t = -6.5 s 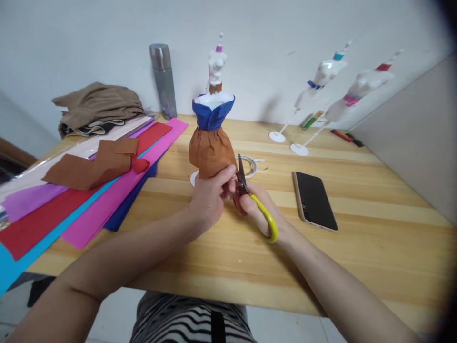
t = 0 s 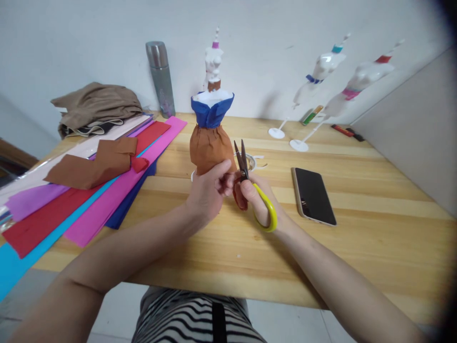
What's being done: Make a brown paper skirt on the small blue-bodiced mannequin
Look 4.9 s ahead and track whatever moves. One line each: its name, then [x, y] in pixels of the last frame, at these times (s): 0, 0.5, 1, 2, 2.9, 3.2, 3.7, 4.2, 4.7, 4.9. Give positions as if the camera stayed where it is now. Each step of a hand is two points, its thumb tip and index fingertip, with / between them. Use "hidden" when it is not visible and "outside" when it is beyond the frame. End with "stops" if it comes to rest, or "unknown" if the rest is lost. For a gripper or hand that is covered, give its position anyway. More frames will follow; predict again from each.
scissors with yellow and red handles: [246, 180] [247, 177] [253, 172] [253, 158] [250, 159] [265, 163] [266, 170] [264, 174] [258, 180] [257, 181]
left hand: [233, 156]/[221, 175] [232, 159]/[224, 172] [230, 161]/[226, 172] [230, 161]/[227, 169] [228, 155]/[224, 167] [237, 175]/[229, 195] [256, 173]/[241, 180] [251, 149]/[246, 161] [247, 154]/[241, 167] [250, 152]/[238, 163]
right hand: [241, 181]/[223, 187] [240, 178]/[231, 192] [248, 172]/[233, 180] [226, 156]/[234, 160] [223, 161]/[233, 165] [240, 166]/[241, 159] [241, 173]/[235, 157] [236, 179]/[241, 172] [237, 179]/[242, 142] [236, 177]/[243, 141]

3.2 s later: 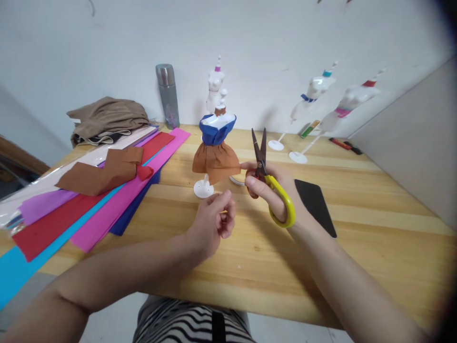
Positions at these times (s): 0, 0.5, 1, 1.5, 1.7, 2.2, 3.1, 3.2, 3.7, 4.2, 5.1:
scissors with yellow and red handles: [264, 175] [264, 182] [263, 186] [258, 191] [256, 192] [253, 193] [250, 195] [250, 194] [250, 189] [246, 188] [243, 186]
tiny sliver of taped brown paper: hidden hidden hidden hidden hidden hidden [235, 22] [231, 18] [220, 29] [230, 32] [235, 32]
left hand: [237, 187]/[230, 205] [255, 186]/[241, 192] [250, 163]/[246, 174] [246, 167]/[241, 180] [249, 166]/[238, 176] [198, 156]/[194, 170] [230, 93]/[236, 31] [227, 93]/[232, 27] [219, 102]/[220, 36] [225, 98]/[229, 39] [228, 104]/[233, 39]
right hand: [241, 178]/[241, 171] [242, 185]/[236, 169] [236, 190]/[242, 183] [238, 189]/[243, 155] [237, 188]/[244, 154] [234, 193]/[242, 155] [235, 195]/[243, 155] [236, 196]/[243, 158] [244, 194]/[236, 186] [242, 194]/[233, 191] [239, 191]/[232, 191]

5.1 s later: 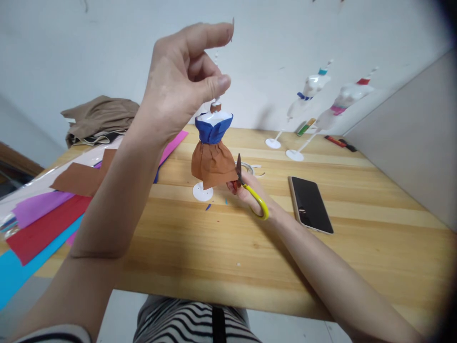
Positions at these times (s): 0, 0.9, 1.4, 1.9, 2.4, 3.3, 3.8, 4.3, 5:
scissors with yellow and red handles: [242, 184] [242, 185] [252, 185] [245, 186] [242, 183] [241, 185] [244, 189] [252, 182] [259, 179]
tiny sliver of taped brown paper: [233, 29] [232, 28] [227, 26] [213, 17] [225, 28] [228, 30] [226, 34] [226, 29] [234, 10]
left hand: [226, 101]/[230, 36] [230, 100]/[231, 36] [225, 98]/[227, 33] [218, 93]/[212, 28] [228, 74]/[227, 39] [229, 79]/[230, 35] [219, 89]/[228, 33] [224, 81]/[225, 33] [230, 85]/[235, 27]
right hand: [238, 189]/[231, 189] [235, 190]/[236, 190] [242, 188]/[235, 182] [232, 194]/[233, 187] [238, 187]/[233, 189] [237, 192]/[231, 189] [233, 192]/[234, 191] [239, 183]/[236, 182] [244, 178]/[240, 173]

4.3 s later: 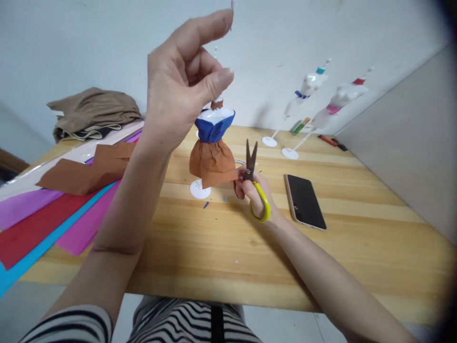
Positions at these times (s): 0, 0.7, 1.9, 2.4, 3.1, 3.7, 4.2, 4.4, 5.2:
scissors with yellow and red handles: [251, 180] [260, 177] [274, 145] [248, 211] [215, 221] stops
small mannequin with blue bodice and brown paper skirt: [211, 142] [212, 144] [225, 142] stops
tiny sliver of taped brown paper: [232, 13] outside [227, 32] [194, 103] [200, 100] [203, 123] [235, 150] [234, 151] [235, 163]
left hand: [227, 72]/[231, 18] [234, 76]/[242, 11] [221, 62]/[227, 49] [184, 134]/[194, 108] [194, 139]/[202, 107] [195, 138]/[198, 129] [214, 177]/[237, 162] [210, 185]/[240, 165] [212, 190]/[245, 171]
right hand: [238, 180]/[234, 180] [243, 176]/[239, 171] [249, 142]/[250, 137] [240, 215]/[245, 201] [273, 99]/[268, 89] [252, 90]/[242, 90] [244, 150]/[238, 170] [236, 170]/[230, 186] [238, 166]/[235, 177]

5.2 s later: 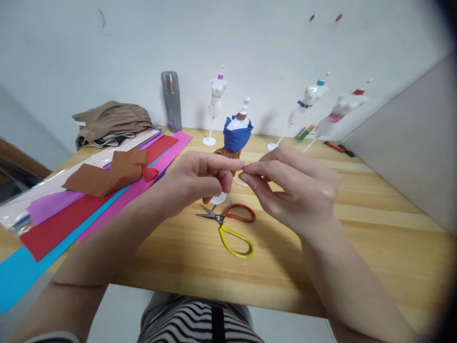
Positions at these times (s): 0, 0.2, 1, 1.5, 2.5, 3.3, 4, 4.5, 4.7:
left hand: [222, 190]/[251, 174] [223, 192]/[251, 173] [226, 195]/[245, 183] [226, 195]/[239, 178] [230, 192]/[245, 176] [231, 197]/[249, 178] unknown
right hand: [245, 170]/[242, 179] [246, 168]/[245, 179] [243, 165]/[249, 179] [244, 168]/[245, 181] [243, 170]/[240, 177] [249, 167]/[258, 174] [234, 199]/[246, 214] [233, 202]/[233, 215] [229, 208]/[239, 215]

